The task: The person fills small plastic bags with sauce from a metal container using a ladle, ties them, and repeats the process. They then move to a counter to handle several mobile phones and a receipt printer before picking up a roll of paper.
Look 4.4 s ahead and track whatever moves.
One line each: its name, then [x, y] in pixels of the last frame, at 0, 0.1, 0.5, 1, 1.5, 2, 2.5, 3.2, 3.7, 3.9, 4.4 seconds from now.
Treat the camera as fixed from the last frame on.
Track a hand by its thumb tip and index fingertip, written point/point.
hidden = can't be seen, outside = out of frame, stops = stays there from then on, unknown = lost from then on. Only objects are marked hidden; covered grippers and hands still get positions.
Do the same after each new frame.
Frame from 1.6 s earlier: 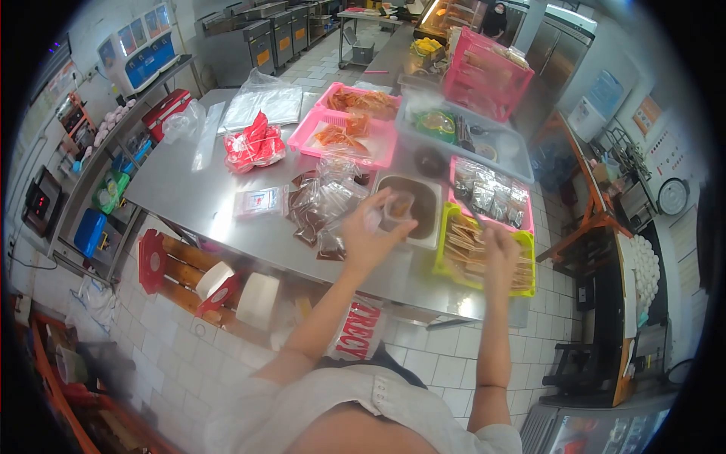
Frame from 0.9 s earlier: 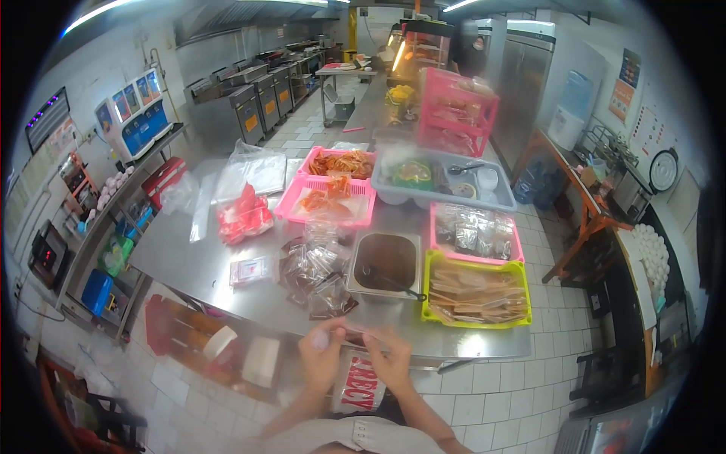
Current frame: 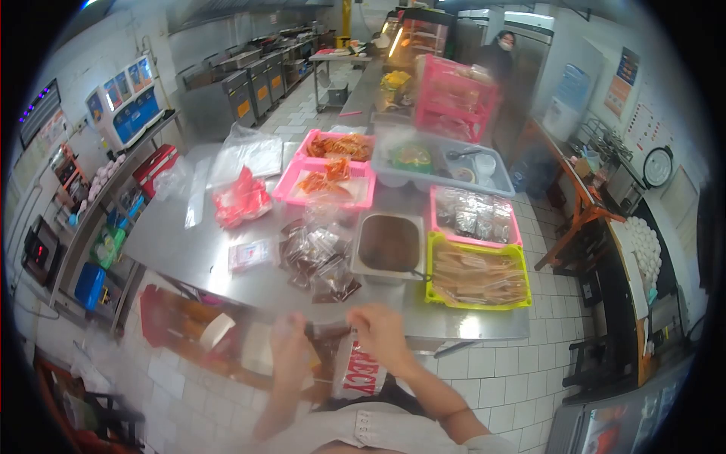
small clear bag of brown sauce: [332, 331] [337, 310] [314, 299] hidden hidden hidden hidden hidden hidden hidden hidden
bunch of small empty plastic bags: [288, 333] [293, 346] [286, 348] [269, 353] [285, 401] outside hidden hidden hidden hidden hidden
left hand: [301, 319]/[303, 319] [278, 319]/[284, 318] [281, 336]/[282, 326] [269, 343]/[271, 338] [285, 396]/[284, 397] outside unknown
right hand: [355, 319]/[354, 316] [347, 288]/[348, 287] [293, 346]/[297, 330] [300, 329]/[299, 323] [296, 398]/[284, 389] outside unknown

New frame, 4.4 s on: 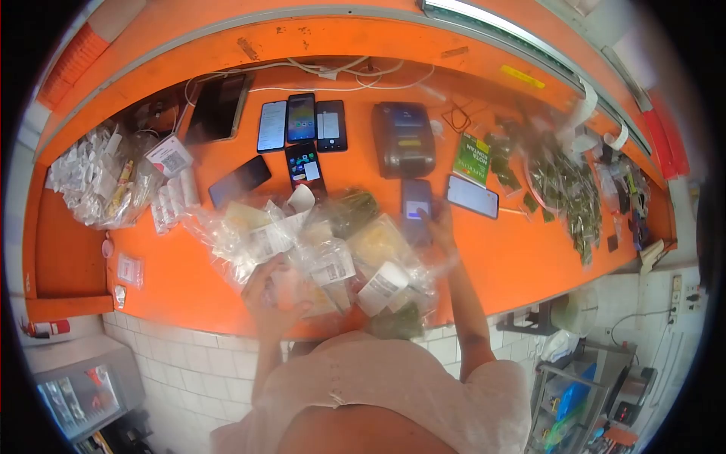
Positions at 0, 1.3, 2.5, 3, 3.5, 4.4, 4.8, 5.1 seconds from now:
bunch of small empty plastic bags: [284, 288] [274, 366] [279, 342] [288, 342] [283, 336] [290, 340] [301, 313] [309, 289]
left hand: [313, 302]/[275, 256] [296, 364]/[254, 339] [304, 341]/[270, 318] [311, 342]/[278, 311] [310, 338]/[265, 308] [307, 339]/[289, 324] [323, 310]/[290, 289] [332, 287]/[300, 264]
right hand: [415, 214]/[430, 199] [411, 154]/[402, 120] [411, 157]/[407, 120] [412, 157]/[402, 125] [410, 156]/[405, 127] [407, 152]/[403, 128] [385, 110]/[386, 106] [389, 109]/[388, 105]

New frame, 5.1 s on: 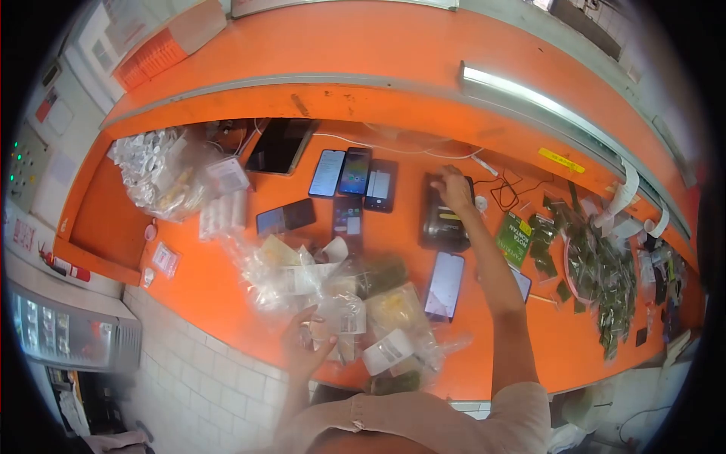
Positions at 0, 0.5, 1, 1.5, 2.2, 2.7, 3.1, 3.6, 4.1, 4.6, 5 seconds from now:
bunch of small empty plastic bags: [316, 333] [333, 317] [393, 248] [432, 215] [417, 163] [433, 257] [439, 252] [386, 285] [302, 342] [241, 341] [238, 340]
black receipt printer: [446, 211] [447, 221] [446, 234] [443, 238] [439, 235] stops
white receipt paper roll: [481, 204] [481, 204] [481, 204] [481, 204] [481, 204] [481, 206] [482, 208] [417, 272] [333, 326] [245, 318] [246, 315]
left hand: [337, 337]/[315, 309] [352, 323]/[334, 290] [408, 244]/[402, 233] [446, 239]/[435, 217] [439, 184]/[423, 174] [444, 273]/[446, 243] [457, 258]/[451, 237] [417, 286]/[410, 255] [325, 340]/[318, 319] [244, 331]/[237, 323] [248, 330]/[232, 317]
right hand: [436, 180]/[436, 175] [439, 238]/[441, 233] [451, 284]/[451, 278] [456, 303]/[452, 299] [444, 226]/[442, 221] [484, 209]/[485, 193] [492, 210]/[509, 201] [416, 298]/[415, 266] [319, 344]/[312, 313] [242, 328]/[227, 318] [240, 327]/[238, 321]

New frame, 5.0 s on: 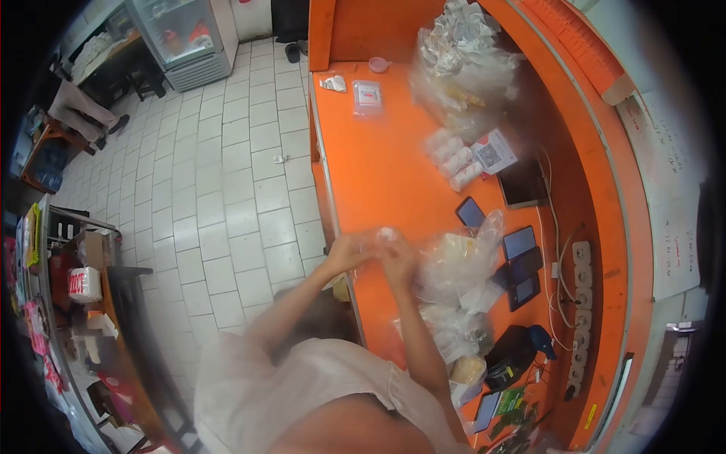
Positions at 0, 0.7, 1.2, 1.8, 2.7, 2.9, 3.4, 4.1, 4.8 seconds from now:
bunch of small empty plastic bags: [358, 245] [363, 254] [365, 261] [368, 263] [366, 228] [372, 238] [373, 248] [362, 233] [393, 261]
white receipt paper roll: [386, 238] [383, 252] [388, 260] [392, 263] [393, 236] [393, 239] [393, 245] [388, 243] [411, 272]
left hand: [382, 255]/[379, 226] [386, 261]/[383, 239] [383, 270]/[385, 251] [393, 272]/[391, 250] [386, 236]/[373, 222] [392, 250]/[380, 233] [399, 260]/[386, 250] [396, 268]/[395, 249] [417, 293]/[423, 270]
right hand: [379, 245]/[384, 240] [389, 243]/[391, 236] [386, 262]/[385, 252] [401, 255]/[402, 255] [413, 235]/[417, 228] [406, 229]/[416, 213] [401, 247]/[403, 245] [439, 291]/[440, 285] [436, 256]/[440, 251]

